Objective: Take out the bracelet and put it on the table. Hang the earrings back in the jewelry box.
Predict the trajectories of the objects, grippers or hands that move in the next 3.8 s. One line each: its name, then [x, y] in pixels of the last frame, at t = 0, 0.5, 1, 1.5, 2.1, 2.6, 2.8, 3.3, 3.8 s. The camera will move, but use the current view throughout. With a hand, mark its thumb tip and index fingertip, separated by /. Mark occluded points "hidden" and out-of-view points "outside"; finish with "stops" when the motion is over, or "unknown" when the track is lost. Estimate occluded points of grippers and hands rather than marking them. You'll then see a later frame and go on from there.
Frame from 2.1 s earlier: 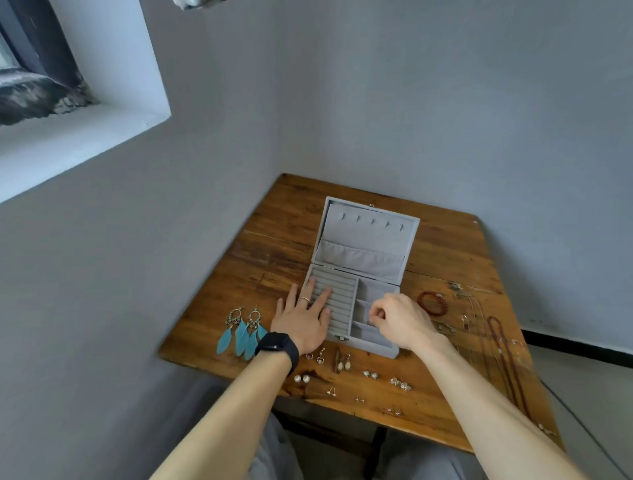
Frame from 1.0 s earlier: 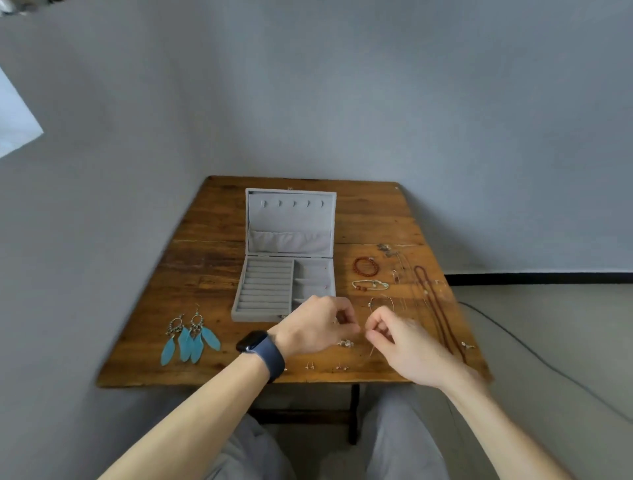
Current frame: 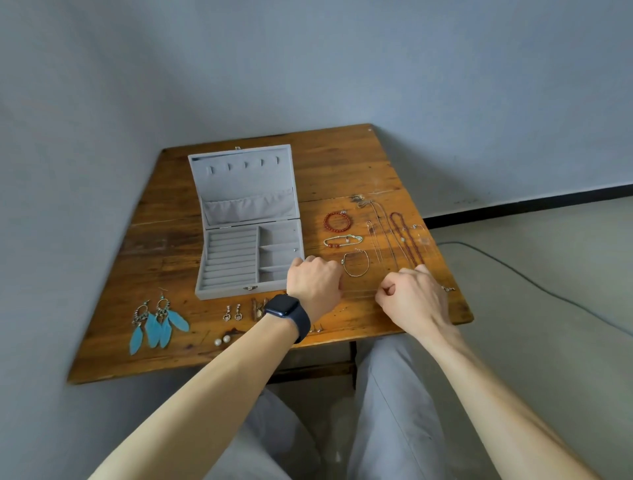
thin silver chain bracelet: [361, 298] [360, 296] [345, 300] [345, 300] [345, 300] [345, 300] [345, 300] hidden hidden
turquoise feather earring: [168, 320] [168, 320] [168, 320] [168, 320] [168, 320] [167, 318] [139, 305] [202, 278] [244, 263]
turquoise feather earring: [142, 328] [142, 328] [142, 328] [142, 328] [142, 328] [141, 335] [130, 312] [183, 285] [224, 276]
left hand: [337, 280]/[337, 280] [337, 282]/[332, 281] [326, 278]/[328, 277] [169, 307]/[169, 290] [134, 297]/[130, 286] [143, 288]/[146, 288] [131, 273]/[131, 274] [187, 242]/[191, 243] [237, 238]/[235, 239]
right hand: [381, 286]/[383, 286] [384, 296]/[383, 289] [368, 297]/[364, 288] [238, 300]/[233, 286] [151, 288]/[149, 274] [148, 289]/[147, 290] [145, 273]/[139, 273] [193, 239]/[191, 234] [242, 235]/[238, 223]

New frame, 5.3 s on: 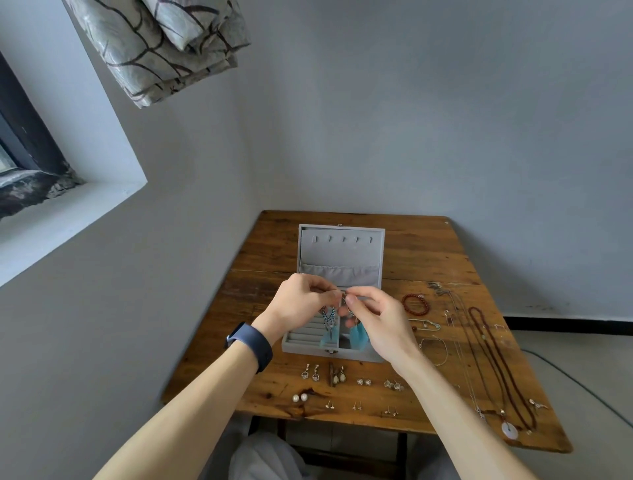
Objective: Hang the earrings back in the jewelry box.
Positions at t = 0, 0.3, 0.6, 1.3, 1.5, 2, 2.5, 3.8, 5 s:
turquoise feather earring: [357, 331] [358, 315] [345, 288] [314, 267] [309, 268] [323, 265] [332, 254] [313, 257] [312, 255]
turquoise feather earring: [330, 327] [325, 310] [293, 281] [293, 274] [292, 276] [293, 279] [293, 281] [293, 282] [308, 275]
left hand: [339, 291]/[339, 295] [333, 276]/[331, 275] [303, 250]/[283, 236] [305, 248]/[299, 242] [303, 248]/[297, 242] [303, 249]/[297, 241] [301, 249]/[297, 242] [301, 250]/[297, 240] [306, 251]/[309, 252]
right hand: [350, 300]/[345, 293] [345, 280]/[343, 283] [336, 250]/[332, 253] [318, 234]/[314, 236] [317, 235]/[313, 237] [318, 260]/[322, 259] [341, 258]/[340, 255] [316, 262]/[320, 264] [309, 266]/[312, 257]

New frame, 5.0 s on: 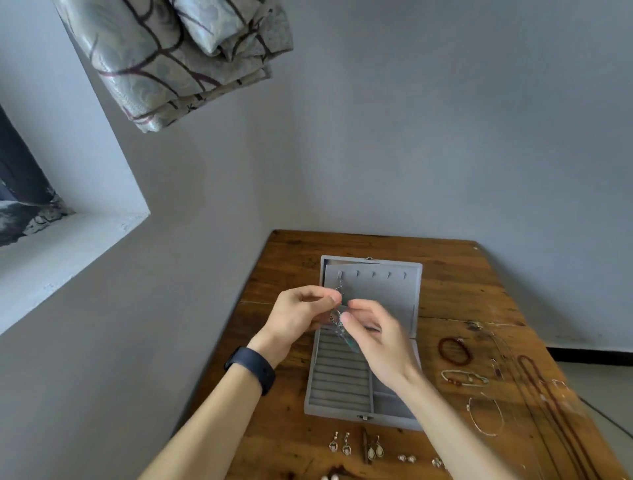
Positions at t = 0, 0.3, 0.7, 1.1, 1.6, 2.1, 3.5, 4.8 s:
turquoise feather earring: [341, 329] [370, 362] [393, 378] [397, 375] [380, 357] [353, 301] [348, 299] [342, 306]
left hand: [339, 297]/[341, 298] [362, 323]/[362, 326] [383, 340]/[378, 340] [383, 339]/[383, 340] [356, 310]/[347, 296] [330, 284]/[325, 266] [327, 286]/[321, 273] [327, 286]/[321, 271]
right hand: [343, 316]/[345, 303] [374, 347]/[370, 345] [395, 356]/[387, 350] [396, 350]/[390, 347] [383, 330]/[378, 330] [348, 276]/[343, 281] [356, 307]/[357, 306] [341, 322]/[359, 315]

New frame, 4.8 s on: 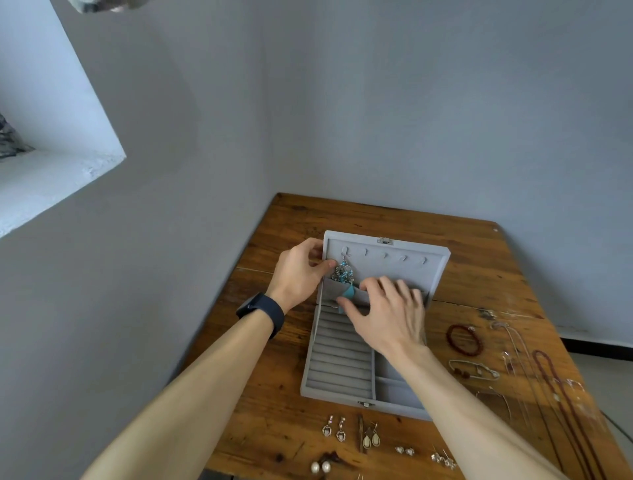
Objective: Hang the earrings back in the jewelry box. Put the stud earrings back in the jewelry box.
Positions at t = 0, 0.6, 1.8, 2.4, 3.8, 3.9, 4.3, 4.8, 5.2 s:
silver ring drop earring: [341, 431] [341, 431] [341, 431] hidden [369, 357] [369, 353] [370, 338] [369, 334] [368, 330]
silver ring drop earring: [327, 428] [327, 428] [327, 428] hidden [346, 353] [345, 353] [343, 351] [344, 351] [350, 344]
left hand: [333, 259]/[328, 242] [333, 260]/[328, 242] [309, 390]/[311, 381] [332, 413]/[334, 403] [343, 339]/[344, 341] [342, 338]/[344, 342] [342, 339]/[344, 340] [342, 339]/[343, 339] [351, 321]/[352, 324]
right hand: [346, 300]/[365, 294] [370, 288]/[371, 286] [374, 446]/[369, 432] [346, 421]/[353, 408] [372, 353]/[369, 347] [372, 345]/[368, 340] [371, 322]/[368, 322] [367, 322]/[369, 321] [411, 340]/[417, 326]

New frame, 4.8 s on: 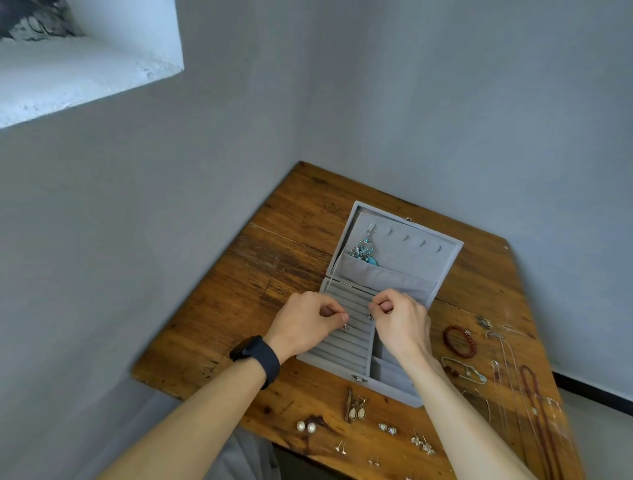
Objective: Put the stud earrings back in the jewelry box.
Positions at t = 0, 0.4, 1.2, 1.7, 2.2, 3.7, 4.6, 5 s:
silver ring drop earring: [346, 326] [352, 321] [363, 312] stops
cream teardrop earring: [362, 413] [362, 413] [362, 413] [362, 413] [362, 413] hidden [347, 311] [349, 309]
cream teardrop earring: [352, 413] [352, 413] [352, 413] [352, 413] [352, 413] hidden [324, 328] [325, 328]
left hand: [347, 313]/[347, 315] [359, 299]/[358, 302] [374, 301]/[364, 304] [375, 304]/[365, 308] [375, 320]/[372, 318] [326, 326]/[333, 324] [323, 314]/[327, 312] [325, 314]/[328, 312]
right hand: [372, 304]/[374, 303] [412, 330]/[421, 318] [408, 352]/[419, 337] [413, 354]/[424, 332] [408, 368]/[413, 349] [390, 368]/[381, 356] [355, 300]/[353, 295] [355, 297]/[352, 292]

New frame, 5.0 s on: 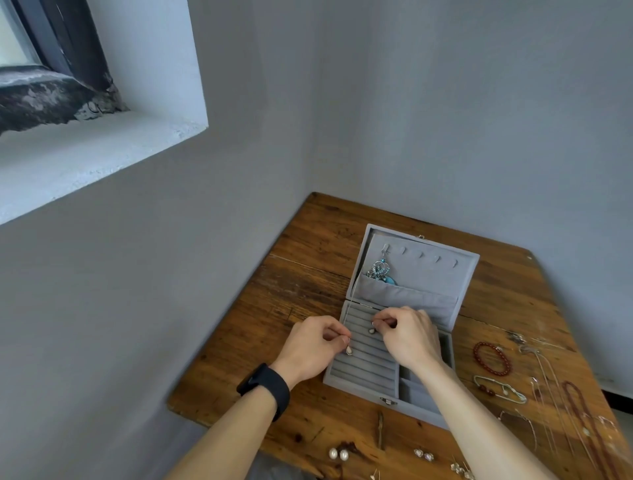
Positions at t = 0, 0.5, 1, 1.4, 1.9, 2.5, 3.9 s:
cream teardrop earring: [349, 350] [349, 350] [356, 341] [361, 334] [367, 327] stops
left hand: [348, 336]/[350, 334] [348, 335]/[351, 333] [362, 325]/[366, 328] [372, 319]/[374, 324] [370, 315]/[375, 317] [371, 315]/[373, 315] [335, 465]/[339, 439]
right hand: [377, 318]/[374, 314] [380, 316]/[377, 312] [422, 352]/[424, 339] [422, 372]/[429, 356] [422, 374]/[428, 359] [424, 373]/[428, 358] [347, 472]/[351, 443]

